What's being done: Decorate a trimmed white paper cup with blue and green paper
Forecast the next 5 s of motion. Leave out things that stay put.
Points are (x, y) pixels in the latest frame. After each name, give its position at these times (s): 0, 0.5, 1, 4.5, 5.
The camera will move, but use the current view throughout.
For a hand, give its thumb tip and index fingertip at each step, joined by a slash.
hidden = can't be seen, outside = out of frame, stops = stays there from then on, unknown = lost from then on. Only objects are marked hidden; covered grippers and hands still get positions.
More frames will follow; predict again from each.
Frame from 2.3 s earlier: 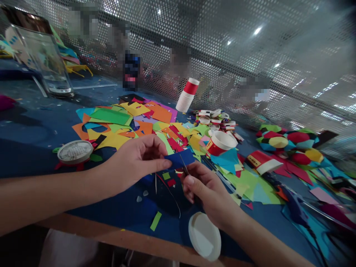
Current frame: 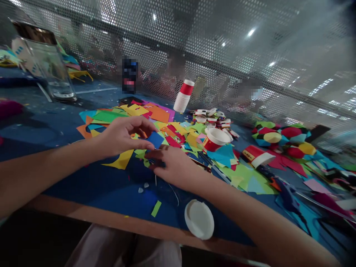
blue paper piece: (155, 139) (157, 139) (159, 149) (230, 224) (229, 223)
pointed light green paper strip: hidden (163, 146) (167, 146) (235, 214) (235, 214)
blue hot glue gun: (286, 193) (286, 193) (286, 193) outside (298, 242)
red and white paper cup with gold emblem: (258, 156) (258, 156) (258, 156) (282, 186) (318, 203)
left hand: (156, 147)/(154, 133) (156, 146)/(155, 132) (156, 151)/(160, 144) outside/(239, 238) outside/(236, 244)
right hand: (152, 167)/(145, 163) (164, 154)/(165, 155) (165, 145)/(173, 145) (354, 230)/(343, 236) (288, 255)/outside

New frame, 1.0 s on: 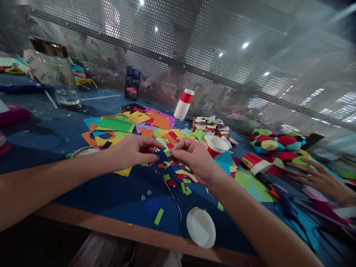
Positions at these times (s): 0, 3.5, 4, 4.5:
blue paper piece: (161, 156) (230, 231) (230, 230) (229, 228)
pointed light green paper strip: (169, 153) (235, 221) stops
blue hot glue gun: (284, 200) outside (297, 250) (291, 246)
red and white paper cup with gold emblem: (256, 164) (279, 193) (312, 209) (312, 209)
left hand: (159, 158)/(162, 151) outside/(240, 246) outside/(237, 252) outside/(233, 253)
right hand: (168, 153)/(175, 153) (347, 237)/(339, 243) (288, 263)/outside (277, 256)/outside

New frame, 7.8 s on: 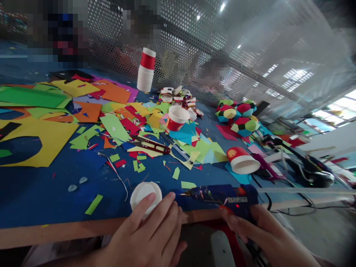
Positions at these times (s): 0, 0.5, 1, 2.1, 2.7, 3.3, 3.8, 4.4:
pointed light green paper strip: (188, 185) (188, 185) (188, 185) (188, 185) (188, 185) (188, 185) (186, 184) (202, 183)
blue hot glue gun: hidden hidden (239, 205) hidden (266, 175) hidden hidden hidden
left hand: (186, 237)/(181, 213) (185, 239)/(182, 212) (182, 237)/(177, 211) (183, 234)/(178, 207) (183, 236)/(180, 209) (187, 236)/(182, 211) (204, 245)/(199, 218) (200, 246)/(194, 218)

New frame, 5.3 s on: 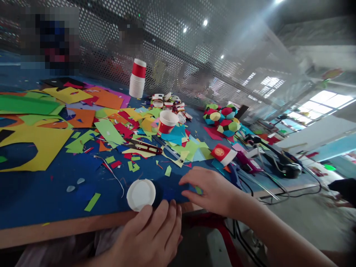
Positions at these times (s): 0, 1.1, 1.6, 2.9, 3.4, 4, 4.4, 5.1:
pointed light green paper strip: (199, 191) (231, 172) hidden (179, 183) (178, 188) (176, 183) stops
left hand: (182, 229)/(180, 209) (174, 230)/(185, 212) (177, 222)/(180, 206) (185, 224)/(180, 208) (182, 217)/(176, 203) (182, 222)/(175, 205) (170, 219)/(173, 218) (173, 217)/(174, 213)
right hand: (182, 191)/(179, 187) (227, 163)/(212, 160) (186, 183)/(188, 181) (179, 174)/(172, 157) (177, 179)/(177, 179) (173, 175)/(173, 177) stops

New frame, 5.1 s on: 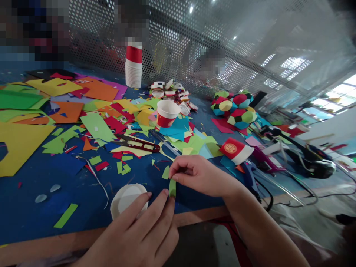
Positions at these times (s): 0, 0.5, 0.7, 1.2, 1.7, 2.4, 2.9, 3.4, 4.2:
left hand: (169, 233)/(172, 225) (166, 234)/(172, 219) (169, 230)/(173, 220) (168, 227)/(173, 220) (170, 222)/(172, 219) (167, 225)/(172, 219) (166, 230)/(171, 218) (158, 236)/(171, 218) (156, 237)/(168, 219)
right hand: (171, 176)/(168, 180) (174, 178)/(169, 182) (174, 177)/(169, 181) (174, 179)/(168, 182) (184, 190)/(169, 188) (180, 213)/(171, 201) (185, 208)/(170, 198) (183, 209)/(168, 196) (187, 214)/(169, 199)

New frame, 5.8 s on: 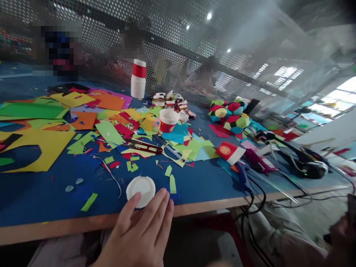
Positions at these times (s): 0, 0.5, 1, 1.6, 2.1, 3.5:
blue paper piece: (174, 197) (172, 197) (180, 224) (169, 211) (170, 189) hidden
pointed light green paper strip: (172, 185) (169, 188) (183, 217) (180, 196) (173, 174) hidden
left hand: (166, 236)/(172, 204) (175, 206)/(176, 197) (164, 215)/(169, 221) (136, 240)/(145, 220) (58, 234)/(72, 214) (46, 225)/(70, 209)

